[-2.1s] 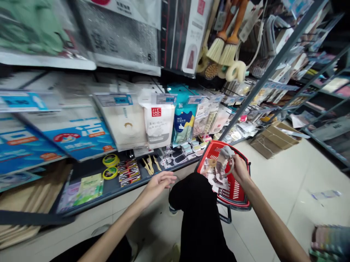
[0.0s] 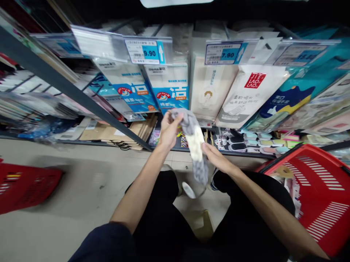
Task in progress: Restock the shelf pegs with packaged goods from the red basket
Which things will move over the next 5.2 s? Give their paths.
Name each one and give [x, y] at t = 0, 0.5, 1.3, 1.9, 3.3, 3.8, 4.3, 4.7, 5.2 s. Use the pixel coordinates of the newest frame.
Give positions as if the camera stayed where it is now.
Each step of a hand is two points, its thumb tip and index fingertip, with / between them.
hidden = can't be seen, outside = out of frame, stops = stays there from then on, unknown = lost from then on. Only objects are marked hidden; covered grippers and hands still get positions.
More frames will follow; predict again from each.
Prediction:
gray and cream braided bath scrubber: [195, 143] [155, 122] [213, 161] [216, 146] [208, 168] [194, 158] [188, 182] [204, 172] [207, 173]
red plastic shopping basket: [314, 196] [314, 196] [314, 196] [314, 196] [314, 196] [314, 196] [314, 196] [305, 206] [322, 235]
left hand: [182, 112]/[177, 111] [121, 110]/[142, 109] [213, 142]/[217, 131] [213, 137]/[213, 135] [207, 138]/[203, 137] [206, 138]/[205, 136] [198, 142]/[197, 138] [208, 141]/[206, 137] [218, 141]/[215, 137]
right hand: [200, 145]/[193, 148] [203, 145]/[205, 147] [213, 135]/[212, 139] [220, 143]/[215, 128] [213, 134]/[209, 132] [299, 234]/[297, 223] outside [301, 249]/[304, 235] [281, 241]/[284, 242]

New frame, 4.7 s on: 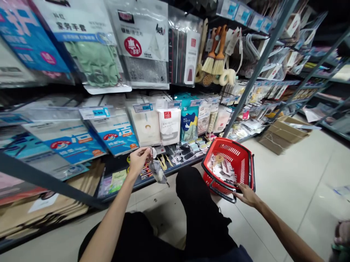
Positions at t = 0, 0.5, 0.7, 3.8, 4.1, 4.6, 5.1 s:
gray and cream braided bath scrubber: [158, 171] [160, 170] [162, 172] [234, 137] [238, 130] [228, 116] [226, 116]
red plastic shopping basket: [229, 167] [239, 178] [247, 175] [266, 157] stops
left hand: [152, 149]/[152, 149] [158, 146]/[157, 146] [156, 147]/[156, 148] [233, 121]/[229, 123] [233, 112]/[230, 113] [229, 105]/[226, 106] [228, 103]/[227, 103]
right hand: [234, 190]/[234, 183] [227, 195]/[231, 195] [232, 186]/[233, 186] [257, 144]/[254, 144] [229, 114]/[228, 115] [231, 105]/[231, 106] [231, 102]/[229, 103]

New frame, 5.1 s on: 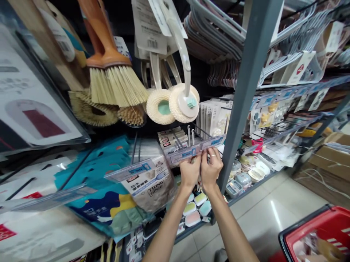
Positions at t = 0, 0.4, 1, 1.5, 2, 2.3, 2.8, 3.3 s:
gray and cream braided bath scrubber: [199, 183] [199, 180] [198, 176] [201, 178] [206, 181] [206, 179] [199, 171] [195, 170]
left hand: [199, 152]/[200, 149] [202, 153]/[203, 149] [198, 151]/[200, 149] [207, 155]/[205, 151] [208, 154]/[207, 156] [207, 156]/[205, 155] [197, 191]/[196, 190] [197, 187]/[190, 176]

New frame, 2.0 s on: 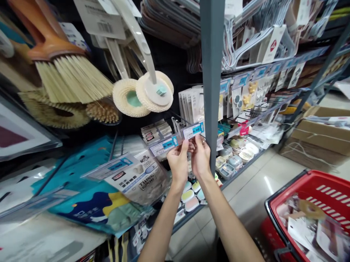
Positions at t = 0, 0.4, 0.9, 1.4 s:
gray and cream braided bath scrubber: [190, 166] [189, 164] [188, 160] [186, 159]
left hand: [187, 140]/[189, 143] [187, 143]/[187, 142] [187, 178]/[186, 177] [189, 175]/[182, 166]
right hand: [196, 135]/[195, 138] [196, 136]/[195, 139] [191, 157]/[194, 151] [189, 167]/[190, 161]

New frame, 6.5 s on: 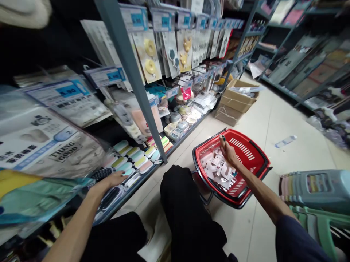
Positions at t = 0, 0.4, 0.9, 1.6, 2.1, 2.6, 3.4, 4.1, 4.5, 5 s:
wooden brush with ring-shaped bristle head: [224, 146] [153, 159] [109, 172] [97, 180] [103, 177] [101, 179] [102, 202] [82, 220] [78, 215] [87, 207]
left hand: [130, 175]/[125, 176] [122, 154]/[141, 155] [111, 168]/[120, 166] [98, 163]/[120, 160] [102, 163]/[115, 162] [105, 161]/[114, 168] [96, 166]/[108, 162] [91, 162]/[105, 163] [80, 162]/[93, 166] [93, 163]/[100, 168]
right hand: [219, 146]/[220, 147] [148, 112]/[143, 113] [105, 136]/[113, 134] [111, 142]/[115, 136] [113, 139]/[114, 140] [99, 160]/[107, 153] [105, 153]/[110, 150] [94, 158]/[101, 153] [94, 157]/[102, 160] [93, 162]/[101, 162]

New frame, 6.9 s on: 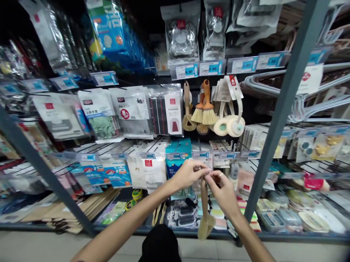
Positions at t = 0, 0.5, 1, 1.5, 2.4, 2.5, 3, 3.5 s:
wooden brush with ring-shaped bristle head: [205, 210] [199, 161] [182, 135] [190, 117] [190, 119] [187, 119] [178, 133] [170, 135]
left hand: [210, 171]/[211, 175] [199, 124]/[197, 126] [185, 96]/[184, 99] [184, 80]/[185, 80] [184, 81]/[185, 84] [183, 80]/[184, 84] [184, 104]/[187, 109] [178, 98]/[181, 102]
right hand: [207, 178]/[207, 178] [194, 117]/[198, 121] [187, 93]/[189, 97] [189, 78]/[191, 82] [188, 78]/[190, 85] [187, 75]/[190, 84] [184, 92]/[187, 92] [192, 102]/[189, 104]

